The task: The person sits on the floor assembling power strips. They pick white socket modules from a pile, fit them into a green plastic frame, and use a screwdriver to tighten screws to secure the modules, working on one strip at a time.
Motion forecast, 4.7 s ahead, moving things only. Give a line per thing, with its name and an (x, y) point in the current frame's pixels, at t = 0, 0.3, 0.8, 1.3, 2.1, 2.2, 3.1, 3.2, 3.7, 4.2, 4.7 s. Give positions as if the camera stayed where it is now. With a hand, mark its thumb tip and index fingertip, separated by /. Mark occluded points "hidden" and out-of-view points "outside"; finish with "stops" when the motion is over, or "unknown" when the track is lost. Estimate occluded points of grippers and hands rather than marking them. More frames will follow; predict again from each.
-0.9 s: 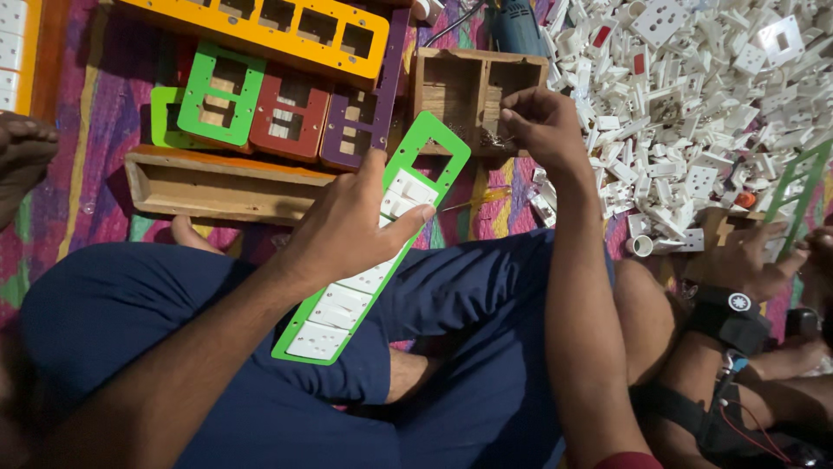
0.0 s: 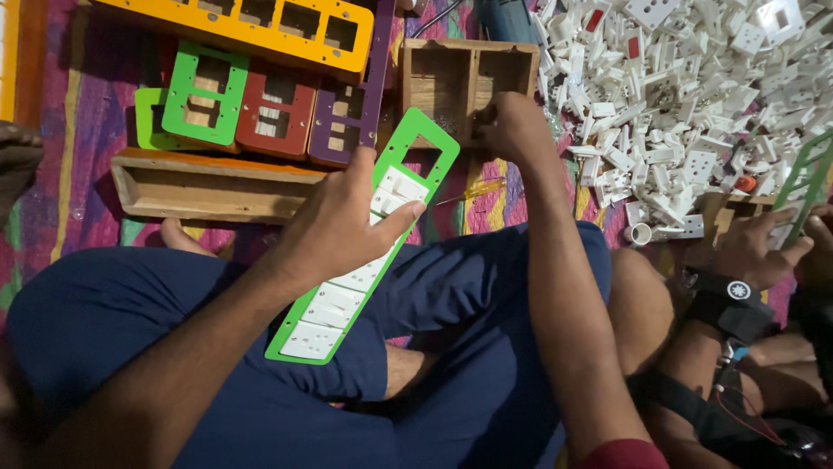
left hand: (415, 208)/(383, 171) (415, 207)/(379, 171) (412, 207)/(382, 159) (414, 209)/(382, 172) (413, 207)/(380, 159) (411, 207)/(377, 159) (402, 211)/(372, 165) (396, 210)/(375, 172) (408, 174)/(393, 173) (395, 168)/(381, 158) (395, 174)/(388, 189)
right hand: (489, 129)/(486, 119) (484, 121)/(486, 116) (497, 111)/(498, 106) (484, 122)/(489, 114) (488, 112)/(490, 108) (491, 101)/(493, 97) (394, 180)/(397, 170) (396, 180)/(405, 171) (414, 179)/(456, 142) (436, 141)/(445, 153) (437, 140)/(446, 155)

